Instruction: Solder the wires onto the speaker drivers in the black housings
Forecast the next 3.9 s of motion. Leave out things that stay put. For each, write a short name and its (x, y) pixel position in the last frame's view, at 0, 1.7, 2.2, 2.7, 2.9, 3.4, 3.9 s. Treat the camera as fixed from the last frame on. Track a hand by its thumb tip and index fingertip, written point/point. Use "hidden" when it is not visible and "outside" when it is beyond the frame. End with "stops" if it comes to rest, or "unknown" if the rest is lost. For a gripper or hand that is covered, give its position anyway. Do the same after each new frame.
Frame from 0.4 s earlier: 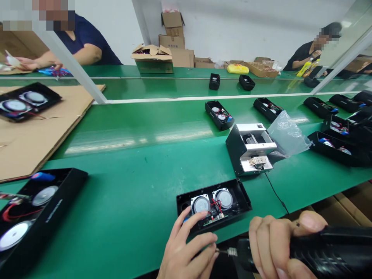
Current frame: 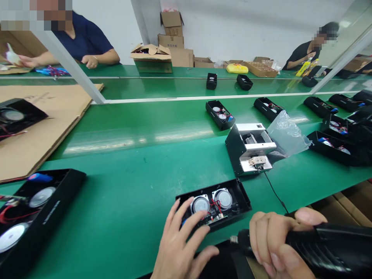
black electric screwdriver: hidden hidden hidden hidden (328, 201) (285, 176) (284, 179)
black speaker housing with two drivers: (213, 207) (209, 206) (212, 205) (209, 199) (213, 193) (213, 194) (205, 204)
left hand: (210, 239)/(207, 231) (205, 225)/(206, 223) (202, 220)/(207, 223) (205, 223)/(202, 217) (201, 216)/(194, 208) (193, 218)/(193, 210) (221, 230)/(213, 215)

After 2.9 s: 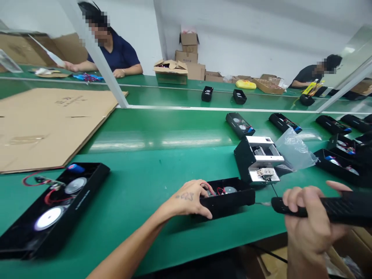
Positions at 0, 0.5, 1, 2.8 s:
black electric screwdriver: (331, 208) (293, 187) (292, 190) (310, 210)
black speaker housing with two drivers: (224, 198) (223, 199) (217, 206) (215, 206)
left hand: (211, 218)/(206, 209) (204, 219)/(204, 212) (232, 231)/(223, 217) (230, 215)/(225, 218)
right hand: (297, 189)/(325, 183) (276, 186)/(280, 182) (270, 187)/(275, 181) (270, 206)/(279, 197)

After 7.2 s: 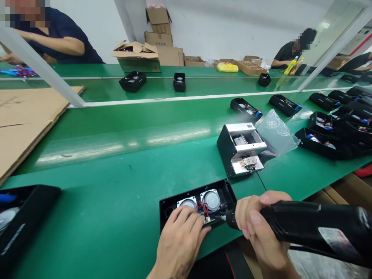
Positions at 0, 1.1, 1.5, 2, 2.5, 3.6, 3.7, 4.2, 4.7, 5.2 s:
black electric screwdriver: (296, 223) (279, 217) (279, 172) (257, 160) stops
black speaker housing with two drivers: (199, 209) (198, 201) (199, 181) (198, 188) (173, 184) (185, 121) stops
black speaker housing with two drivers: (20, 223) (20, 223) (20, 223) (20, 223) (20, 223) (113, 204) (141, 200) (170, 207) (200, 219) (205, 216)
left hand: (205, 221)/(204, 225) (206, 219)/(203, 217) (174, 172)/(176, 183) (172, 193)/(174, 188) (163, 205)/(167, 210) (130, 241)/(125, 216) (169, 244)/(170, 219) (96, 259)/(93, 231) (153, 250)/(156, 251) (173, 223)/(174, 231)
right hand: (252, 214)/(264, 202) (240, 208)/(252, 200) (262, 174)/(275, 163) (223, 209)/(225, 203) (197, 201)/(192, 185) (201, 198)/(199, 187) (202, 199)/(200, 187) (189, 246)/(189, 217) (191, 262)/(195, 252) (203, 207)/(196, 210)

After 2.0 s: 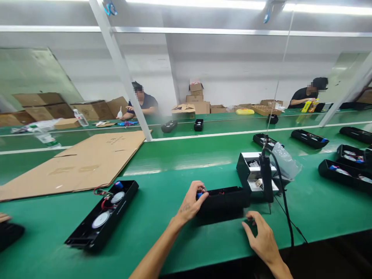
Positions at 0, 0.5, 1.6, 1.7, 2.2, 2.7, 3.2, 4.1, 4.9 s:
black speaker housing with two drivers: (222, 203) (202, 198) (228, 146) stops
black speaker housing with two drivers: (106, 213) (106, 213) (155, 212) (174, 213) (195, 228) (223, 243) (229, 241) (229, 245) (224, 218)
left hand: (205, 194)/(205, 193) (197, 206)/(199, 211) (174, 229)/(174, 208) (200, 240)/(202, 215) (155, 233)/(158, 211) (189, 236)/(190, 241) (204, 217)/(204, 226) (216, 242)/(217, 238) (214, 222)/(204, 215)
right hand: (244, 223)/(246, 219) (221, 215)/(217, 200) (224, 215)/(223, 205) (225, 215)/(223, 205) (214, 250)/(214, 221) (217, 244)/(220, 238) (225, 205)/(221, 205) (230, 243)/(220, 245) (219, 219)/(214, 208)

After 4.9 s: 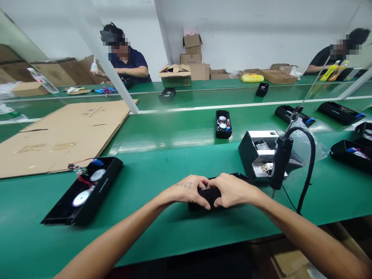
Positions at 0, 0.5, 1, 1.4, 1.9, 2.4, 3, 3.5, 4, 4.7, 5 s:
black electric screwdriver: (281, 161) (281, 161) (281, 161) (281, 161) (291, 170) (324, 148) (361, 201) (308, 206) (312, 206) (337, 154) (306, 145)
black speaker housing with two drivers: (220, 194) (217, 192) (217, 191) (223, 196) (220, 208) (218, 205) stops
left hand: (210, 211)/(199, 202) (211, 207)/(199, 201) (210, 206)/(201, 200) (210, 219)/(209, 212) (213, 228)/(207, 222) (215, 221)/(209, 221) (214, 225)/(209, 220) (215, 225)/(209, 220) (214, 228)/(209, 221) (214, 223)/(209, 220) (215, 221)/(209, 220)
right hand: (216, 207)/(211, 193) (214, 204)/(213, 197) (215, 202)/(214, 195) (222, 208)/(215, 197) (271, 169)/(278, 166) (288, 147)/(304, 141) (316, 197)/(323, 178) (265, 201)/(275, 191) (274, 199)/(281, 189) (301, 144)/(316, 146) (278, 147)/(287, 145)

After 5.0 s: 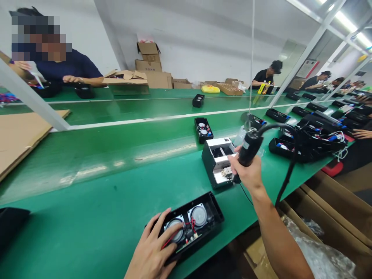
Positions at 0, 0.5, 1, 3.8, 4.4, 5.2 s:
black electric screwdriver: (247, 153) (265, 153) (257, 150) hidden (278, 180) (250, 150)
left hand: (181, 251)/(174, 253) (182, 251)/(175, 253) (180, 249)/(174, 253) (180, 252)/(176, 255) (183, 249)/(174, 250) (186, 246)/(178, 247)
right hand: (228, 157)/(235, 154) (240, 153)/(249, 152) (236, 149)/(244, 148) unknown

